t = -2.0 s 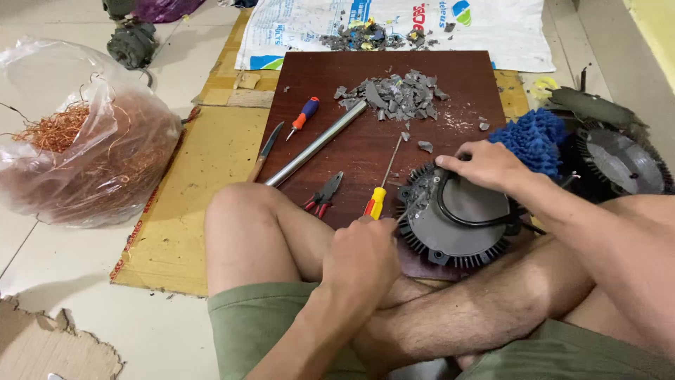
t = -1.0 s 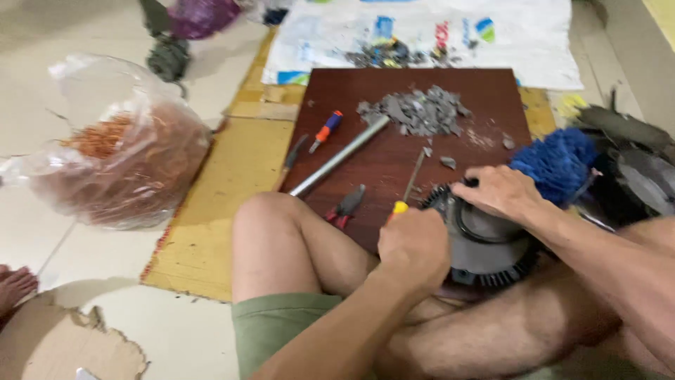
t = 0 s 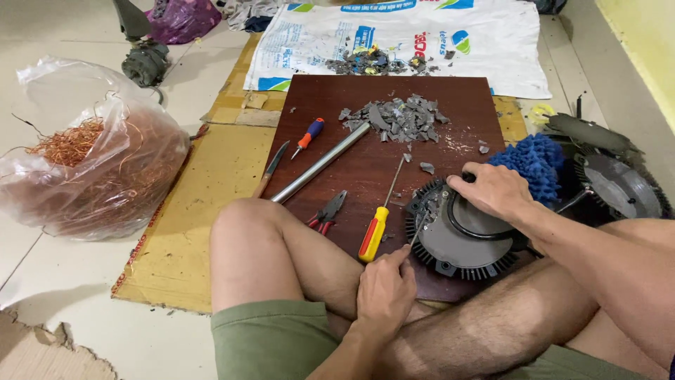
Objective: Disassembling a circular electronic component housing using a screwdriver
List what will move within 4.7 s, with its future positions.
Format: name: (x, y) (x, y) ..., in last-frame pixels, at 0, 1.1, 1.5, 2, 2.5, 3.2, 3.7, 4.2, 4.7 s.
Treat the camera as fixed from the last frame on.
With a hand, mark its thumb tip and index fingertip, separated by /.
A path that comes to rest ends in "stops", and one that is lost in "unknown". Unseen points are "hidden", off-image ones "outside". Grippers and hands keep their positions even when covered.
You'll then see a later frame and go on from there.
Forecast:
round black finned housing with cable: (466, 229) (465, 239) (465, 237) (467, 236) (467, 234) (469, 238) (480, 233) stops
thin metal-shaft screwdriver: (416, 236) (415, 247) (415, 251) (426, 239) (438, 253) (416, 250) (431, 246) (434, 242) (435, 241)
left hand: (405, 263)/(409, 246) (412, 279)/(405, 280) (402, 276)/(402, 260) (425, 256)/(425, 254) (450, 274)/(454, 267) (397, 284)/(399, 278) (416, 269)/(420, 265) (419, 285)/(425, 253) (420, 282)/(430, 253)
right hand: (449, 178)/(461, 176) (437, 183)/(450, 189) (438, 184)/(451, 191) (441, 184)/(457, 188) (440, 177)/(456, 181) (440, 177)/(457, 178) (458, 176)/(474, 177) stops

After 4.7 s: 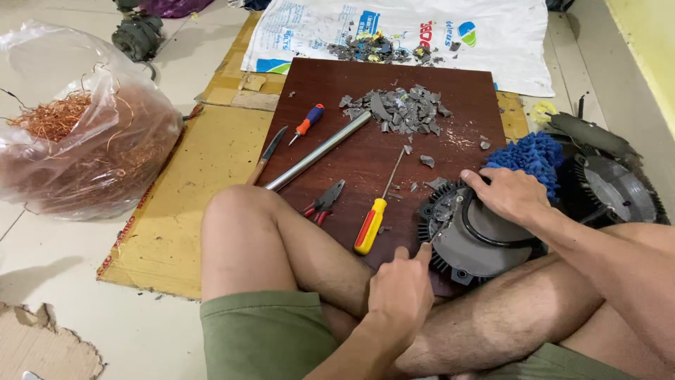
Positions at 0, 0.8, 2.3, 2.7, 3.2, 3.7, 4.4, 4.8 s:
round black finned housing with cable: (480, 232) (477, 234) (478, 231) (478, 228) (479, 228) (476, 219) (477, 219) (478, 226)
left hand: (416, 277)/(427, 248) (423, 269)/(422, 265) (412, 281)/(416, 250) (406, 285)/(416, 246) (412, 285)/(417, 246) (419, 234)/(415, 247) (419, 275)/(419, 249) (422, 284)/(420, 244)
right hand: (462, 170)/(478, 173) (458, 171)/(474, 171) (431, 225)/(445, 209) (436, 214)/(449, 206) (438, 223)/(451, 210) (437, 208)/(450, 204) (439, 207)/(444, 205) (448, 178)/(449, 184)

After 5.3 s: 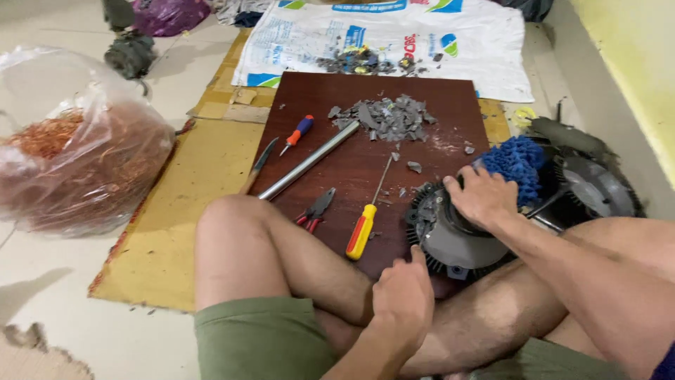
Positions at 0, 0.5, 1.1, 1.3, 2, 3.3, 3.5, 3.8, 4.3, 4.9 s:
round black finned housing with cable: (464, 228) (469, 228) (461, 241) (459, 240) stops
thin metal-shaft screwdriver: (420, 242) (427, 240) (413, 242) (409, 242) (392, 244) (389, 233) (389, 231) hidden hidden hidden
left hand: (413, 275)/(413, 249) (425, 274)/(423, 255) (414, 239)/(415, 236) (417, 229)/(420, 234) (373, 251)/(384, 249) (390, 229)/(387, 236) (353, 239)/(350, 241) (381, 247)/(379, 245) (416, 227)/(417, 237) (410, 220)/(411, 227)
right hand: (446, 177)/(461, 177) (450, 177)/(467, 179) (421, 194)/(431, 188) (418, 195)/(429, 190) (417, 195)/(430, 191) (419, 193)/(431, 189) stops

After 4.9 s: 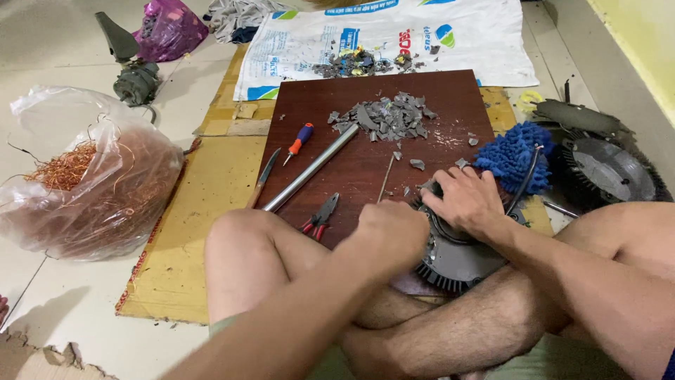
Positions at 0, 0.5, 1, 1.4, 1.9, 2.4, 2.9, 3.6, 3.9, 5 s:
round black finned housing with cable: (461, 240) (460, 241) (457, 238) (463, 240) (458, 237) (456, 235) (456, 228) (457, 225) (454, 235) (448, 202)
left hand: (409, 221)/(411, 227) (406, 224)/(406, 226) (366, 260)/(379, 253) (422, 224)/(415, 219) (373, 253)/(382, 249) (370, 257)/(380, 254) (370, 260)/(374, 256) (385, 282)/(377, 274) (370, 269)/(372, 265) (398, 259)/(401, 256)
right hand: (423, 191)/(436, 187) (433, 193)/(436, 185) (418, 192)/(435, 189) (426, 195)/(434, 185) (421, 191)/(436, 188) (424, 245)/(419, 217) (421, 231)/(414, 216) (415, 228)/(423, 224) (440, 227)/(463, 175) (463, 183)/(492, 186)

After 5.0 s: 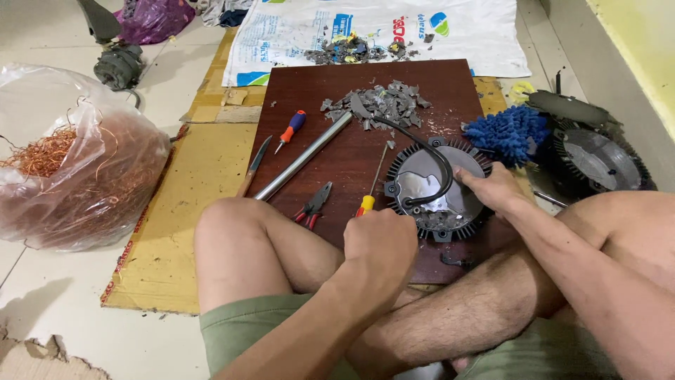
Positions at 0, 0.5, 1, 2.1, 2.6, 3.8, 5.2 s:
round black finned housing with cable: (440, 190) (437, 190) (439, 189) (440, 188) (443, 185) (437, 188) (433, 176)
thin metal-shaft screwdriver: hidden (412, 212) (415, 211) (396, 232) (388, 216) (384, 225) hidden
left hand: (390, 246)/(394, 243) (400, 248)/(404, 250) (389, 228)/(393, 232) (378, 247)/(385, 238) (368, 240)/(372, 234) (369, 248)/(367, 248) (395, 195)/(393, 199)
right hand: (456, 171)/(484, 175) (453, 169)/(485, 174) (453, 169)/(488, 173) (438, 218)/(457, 222) (457, 231)/(437, 216) (441, 172)/(479, 175) (444, 162)/(478, 154)

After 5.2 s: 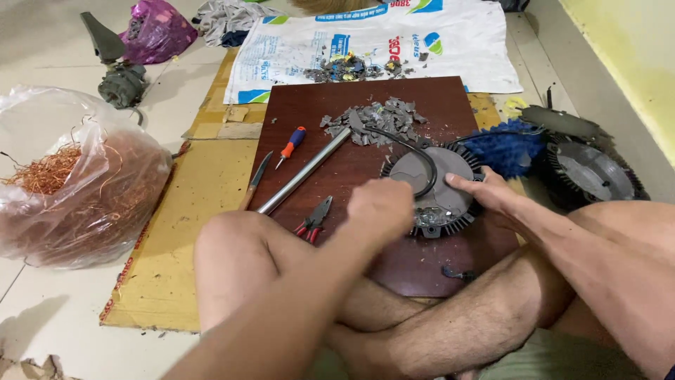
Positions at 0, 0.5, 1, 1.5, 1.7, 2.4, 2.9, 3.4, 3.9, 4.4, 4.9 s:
round black finned housing with cable: (432, 190) (423, 199) (421, 205) (418, 205) (420, 205) (415, 211) (411, 207) (412, 203) (419, 203) (424, 201) (422, 189)
thin metal-shaft screwdriver: hidden (392, 235) (413, 262) hidden hidden hidden hidden (384, 236) (388, 240) (378, 228) (367, 222)
left hand: (396, 209)/(395, 214) (374, 234)/(384, 237) (403, 277)/(411, 268) (401, 258)/(402, 257) (415, 262)/(419, 268) (388, 265)/(394, 268) (409, 274)/(411, 274) (361, 244)/(369, 242) (364, 254)/(373, 247) (356, 246)/(367, 238) (354, 248)/(358, 234)
right hand: (443, 176)/(475, 169) (426, 172)/(449, 164) (434, 183)/(442, 181) (428, 183)/(443, 179) (425, 186)/(442, 182) (425, 192)/(443, 184) (421, 190)/(442, 181) (422, 186)/(441, 185) (439, 193)/(474, 193) (412, 246)/(411, 229) (391, 235)/(402, 214)

